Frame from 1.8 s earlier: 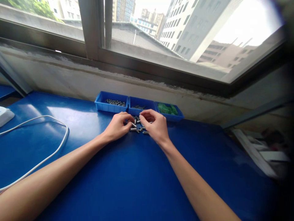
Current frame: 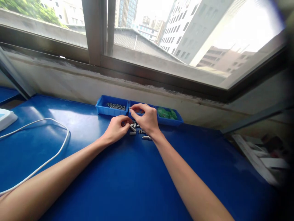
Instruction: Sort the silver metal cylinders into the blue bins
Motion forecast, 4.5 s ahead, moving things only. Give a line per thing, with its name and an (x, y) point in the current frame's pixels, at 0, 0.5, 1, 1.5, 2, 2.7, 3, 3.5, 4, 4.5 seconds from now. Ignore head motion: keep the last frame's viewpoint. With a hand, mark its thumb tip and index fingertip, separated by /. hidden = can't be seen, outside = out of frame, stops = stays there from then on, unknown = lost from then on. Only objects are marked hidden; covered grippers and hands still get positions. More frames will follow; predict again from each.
right hand: (132, 110)/(130, 110) (136, 117)/(133, 116) (146, 135)/(143, 132) (143, 137)/(139, 133) (144, 133)/(142, 134) (134, 107)/(130, 105) (146, 128)/(143, 125) (143, 135)/(140, 130) stops

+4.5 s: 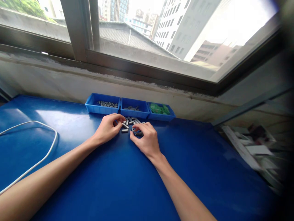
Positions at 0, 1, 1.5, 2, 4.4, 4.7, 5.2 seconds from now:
left hand: (121, 122)/(126, 122) (121, 123)/(127, 122) (124, 131)/(131, 119) (120, 125)/(126, 119) (120, 123)/(126, 118) (121, 124)/(127, 117) (121, 122)/(122, 119)
right hand: (133, 131)/(132, 129) (130, 115)/(129, 114) (133, 131)/(131, 127) (135, 127)/(134, 124) unknown

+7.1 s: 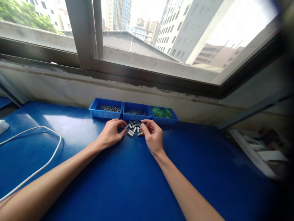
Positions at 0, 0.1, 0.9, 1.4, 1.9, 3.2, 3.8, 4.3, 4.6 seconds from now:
silver metal cylinder: (126, 126) (126, 126) (131, 126) (140, 118) hidden hidden hidden hidden hidden
silver metal cylinder: hidden hidden hidden hidden hidden hidden (131, 135) (127, 124) (130, 128)
left hand: (126, 129)/(128, 126) (126, 128)/(127, 125) (131, 128)/(130, 126) (129, 132)/(131, 130) (131, 134)/(131, 134) (131, 133)/(135, 131) (132, 136)/(133, 133) (128, 121)/(126, 119) (130, 125)/(128, 123)
right hand: (141, 123)/(141, 122) (142, 123)/(141, 122) (134, 130)/(133, 124) (142, 124)/(141, 116) (146, 124)/(146, 117) (142, 122)/(141, 114) (141, 128)/(140, 119) (132, 133)/(131, 123) (133, 133)/(129, 125)

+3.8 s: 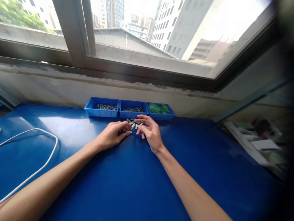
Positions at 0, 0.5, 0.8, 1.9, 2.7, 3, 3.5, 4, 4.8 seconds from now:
silver metal cylinder: (129, 132) (124, 122) (128, 125) hidden hidden hidden hidden hidden hidden
silver metal cylinder: hidden hidden hidden (128, 127) (128, 126) (134, 115) hidden hidden hidden
left hand: (130, 133)/(131, 131) (125, 118)/(124, 117) (127, 122)/(126, 120) (130, 128)/(127, 128) (129, 128)/(129, 117) (126, 121)/(127, 118) (127, 128)/(131, 124) (126, 123)/(126, 124) (128, 129)/(126, 116)
right hand: (138, 125)/(138, 116) (130, 130)/(128, 120) (130, 130)/(126, 123) (136, 126)/(133, 123) (133, 130)/(129, 123) (138, 121)/(135, 113) (138, 126)/(136, 113) (137, 127)/(134, 119) (131, 133)/(127, 124)

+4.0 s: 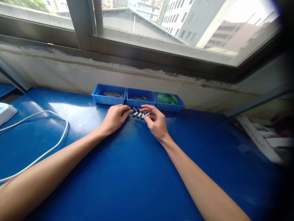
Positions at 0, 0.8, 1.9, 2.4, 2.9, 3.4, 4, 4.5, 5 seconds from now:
left hand: (133, 111)/(133, 112) (136, 117)/(134, 104) (137, 121)/(140, 119) (133, 115)/(136, 110) (133, 110)/(132, 102) (135, 115)/(134, 100) (132, 113)/(135, 110) (133, 114)/(136, 112) (136, 115)/(137, 99)
right hand: (144, 116)/(141, 107) (138, 121)/(134, 112) (144, 113)/(143, 96) (144, 114)/(143, 105) (143, 114)/(141, 108) (138, 119)/(134, 113) (146, 110)/(146, 96) (145, 114)/(143, 111) (137, 119)/(135, 109)

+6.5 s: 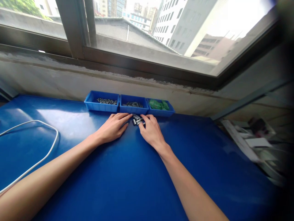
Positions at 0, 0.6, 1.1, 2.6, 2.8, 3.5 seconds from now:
pile of silver metal cylinders: (137, 120) (132, 121) stops
silver metal cylinder: hidden hidden hidden (139, 114) (144, 106) hidden
left hand: (128, 124)/(133, 115) (127, 127)/(133, 117) (128, 128)/(133, 114) (131, 127)/(135, 120) (132, 132)/(138, 127) (131, 130)/(135, 128)
right hand: (141, 122)/(140, 114) (137, 122)/(132, 116) (138, 124)/(133, 116) (141, 112)/(141, 111) (144, 108)/(146, 105) (140, 117)/(139, 111)

